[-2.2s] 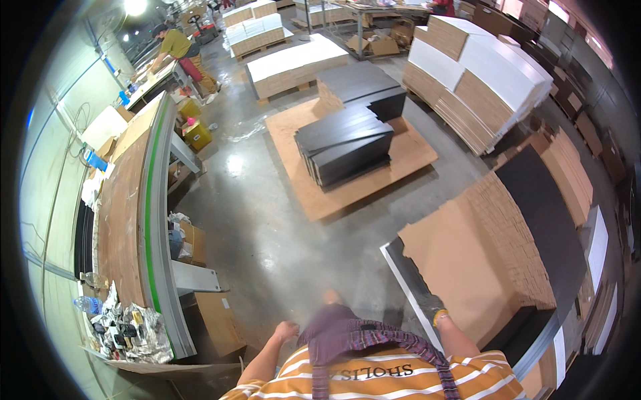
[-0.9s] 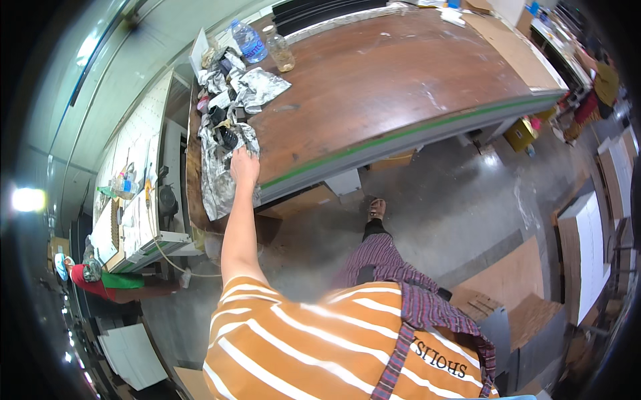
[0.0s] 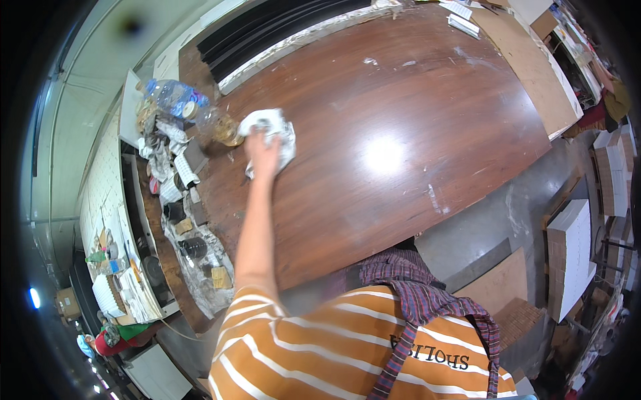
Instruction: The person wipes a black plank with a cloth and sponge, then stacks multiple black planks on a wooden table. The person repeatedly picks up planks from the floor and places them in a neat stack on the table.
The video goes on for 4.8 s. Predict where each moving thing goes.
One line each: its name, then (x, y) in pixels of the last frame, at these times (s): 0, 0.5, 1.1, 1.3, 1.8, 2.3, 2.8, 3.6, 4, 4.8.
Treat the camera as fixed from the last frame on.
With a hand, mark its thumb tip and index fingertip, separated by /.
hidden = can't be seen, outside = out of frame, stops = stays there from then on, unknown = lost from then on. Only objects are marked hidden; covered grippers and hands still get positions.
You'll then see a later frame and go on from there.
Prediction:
stained white cloth: (269, 138) (289, 83) (410, 27) (503, 92) (463, 96) (259, 169) (230, 159) (283, 142) (268, 82) hidden
clear bottle of yellowish liquid: (215, 124) (215, 124) (215, 124) (215, 124) (215, 124) (215, 124) (198, 143) (176, 179) hidden hidden
small white rectangular block: (464, 26) (464, 26) (464, 26) (495, 33) (515, 45) (515, 45) (515, 45) (515, 45) (515, 45) hidden
left hand: (280, 140)/(267, 130) (306, 79)/(292, 77) (432, 46)/(431, 41) (501, 105)/(503, 99) (474, 125)/(470, 113) (251, 155)/(219, 151) (219, 145)/(202, 152) (268, 139)/(264, 128) (318, 59)/(305, 47) (495, 280)/(495, 278)
right hand: (454, 311)/(452, 314) (479, 310)/(476, 314) (472, 316)/(471, 318) (469, 322)/(467, 322) (461, 310)/(461, 308) (486, 247)/(485, 248) (478, 250)/(478, 253) (467, 247)/(465, 247) (457, 306)/(455, 307) (418, 360)/(413, 358)

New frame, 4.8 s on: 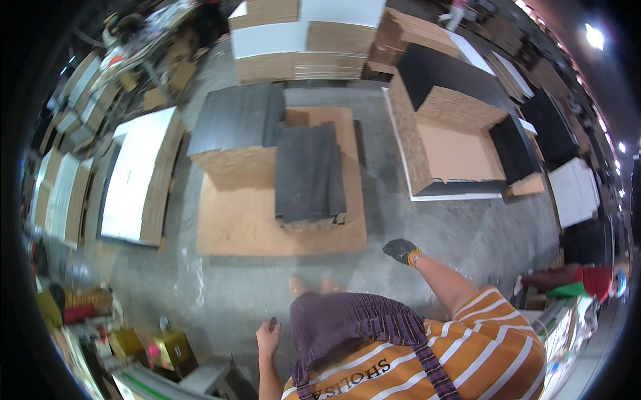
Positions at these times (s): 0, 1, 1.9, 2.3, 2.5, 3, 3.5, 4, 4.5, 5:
bundle of black planks: (327, 170) (327, 170) (331, 182) (330, 181) (334, 181) (333, 181) (339, 180) (351, 188) (358, 197) (357, 198)
left hand: (277, 326)/(273, 319) (326, 223)/(315, 213) (335, 236)/(330, 235) (330, 223)/(333, 224) (335, 223)/(336, 225) (330, 221)/(329, 227) (338, 202)/(325, 205) (350, 204)/(342, 211) (356, 214)/(353, 223) (355, 217)/(352, 224)
right hand: (386, 254)/(387, 251) (342, 206)/(346, 205) (347, 202)/(343, 204) (332, 204)/(338, 197) (336, 205)/(339, 198) (336, 203)/(339, 195) (345, 205)/(343, 203) (356, 210)/(355, 209) (367, 225)/(363, 225) (366, 226)/(361, 226)

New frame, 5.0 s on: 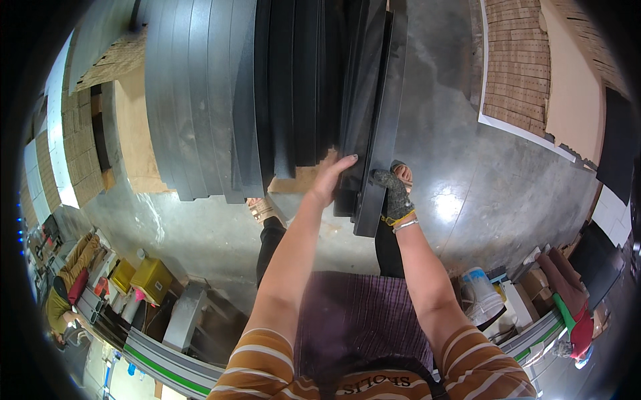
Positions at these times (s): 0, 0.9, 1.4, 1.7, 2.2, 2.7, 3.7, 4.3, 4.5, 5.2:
bundle of black planks: (371, 110) (363, 265) (341, 297) (345, 283) (356, 271) (355, 266) (341, 310) (395, 205) (376, 180) (319, 175)
left hand: (355, 156)/(350, 150) (351, 319)/(346, 295) (339, 338)/(342, 322) (344, 312)/(346, 302) (342, 277)/(352, 280) (340, 248)/(350, 254) (347, 290)/(347, 283) (341, 279)/(362, 226) (345, 246)/(365, 211) (314, 209)/(321, 197)
right hand: (378, 173)/(369, 162) (371, 328)/(357, 319) (365, 332)/(348, 331) (374, 303)/(356, 304) (376, 271)/(360, 274) (365, 243)/(353, 245) (361, 292)/(354, 282) (350, 284)/(396, 242) (349, 250)/(381, 207) (346, 235)/(388, 178)

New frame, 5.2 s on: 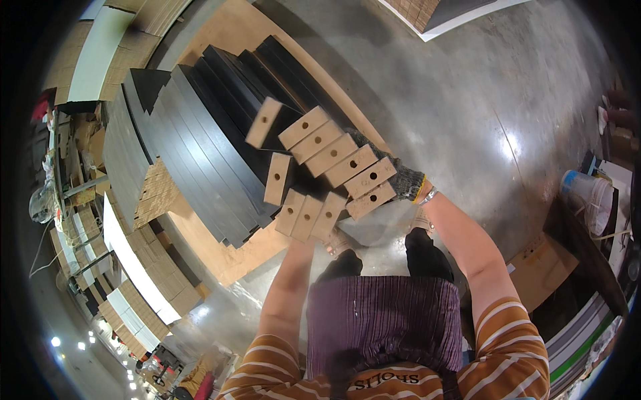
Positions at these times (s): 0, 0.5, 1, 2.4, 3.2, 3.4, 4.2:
bundle of black planks: (320, 172) (321, 174) (303, 123) (529, 350) outside outside outside
left hand: (335, 200)/(331, 186) (334, 199)/(327, 183) (344, 168)/(335, 152) (514, 364)/(529, 324) outside outside outside
right hand: (360, 197)/(350, 129) (363, 198)/(346, 131) (350, 171)/(351, 120) (530, 369)/(538, 335) outside outside outside

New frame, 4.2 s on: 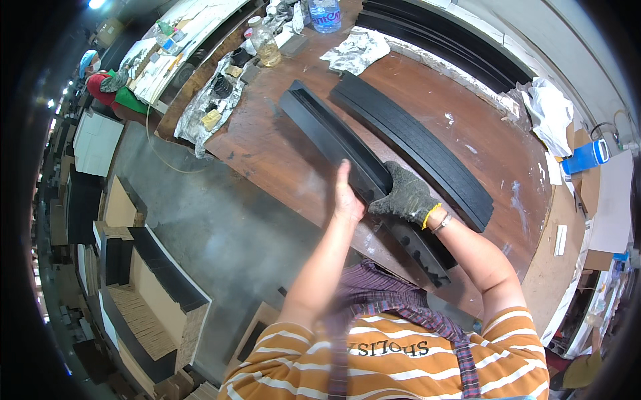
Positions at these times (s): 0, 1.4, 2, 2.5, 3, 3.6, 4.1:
bundle of black planks: (386, 160) (402, 153) (423, 120) (393, 93) hidden hidden hidden
single black plank: (301, 314) (301, 314) (301, 314) (301, 314) (301, 314) (312, 305) (276, 333)
left hand: (349, 162)/(361, 159) (378, 172)/(369, 166) (316, 250)/(314, 244) (341, 347)/(344, 346) (325, 332)/(326, 331) (325, 305)/(321, 307) (274, 329)/(281, 325)
right hand: (376, 209)/(389, 169) (403, 190)/(405, 165) (444, 149)/(440, 124) (420, 129)/(414, 102) (300, 303)/(288, 299) (302, 309)/(297, 306) (289, 334)/(291, 330)

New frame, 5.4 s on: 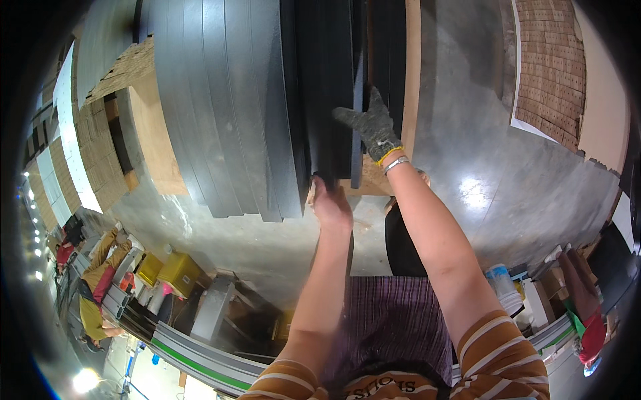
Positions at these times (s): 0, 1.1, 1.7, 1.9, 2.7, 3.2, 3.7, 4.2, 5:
single black plank: (359, 85) (389, 112) hidden hidden hidden hidden hidden hidden (420, 240)
bundle of black planks: (330, 80) (353, 104) (384, 340) (375, 367) (375, 293) (371, 275) (455, 322) (373, 210) (363, 248)
left hand: (316, 175)/(323, 165) (360, 153)/(354, 144) (386, 350)/(381, 328) (375, 351)/(381, 346) (356, 235)/(364, 234) (364, 234)/(362, 232) (399, 308)/(403, 257) (372, 238)/(378, 213) (348, 216)/(347, 191)
right hand: (336, 113)/(373, 88) (377, 161)/(384, 133) (393, 350)/(398, 326) (389, 355)/(386, 339) (381, 240)/(374, 235) (371, 244)/(368, 241) (405, 305)/(430, 248) (383, 227)/(427, 166) (390, 231)/(413, 179)

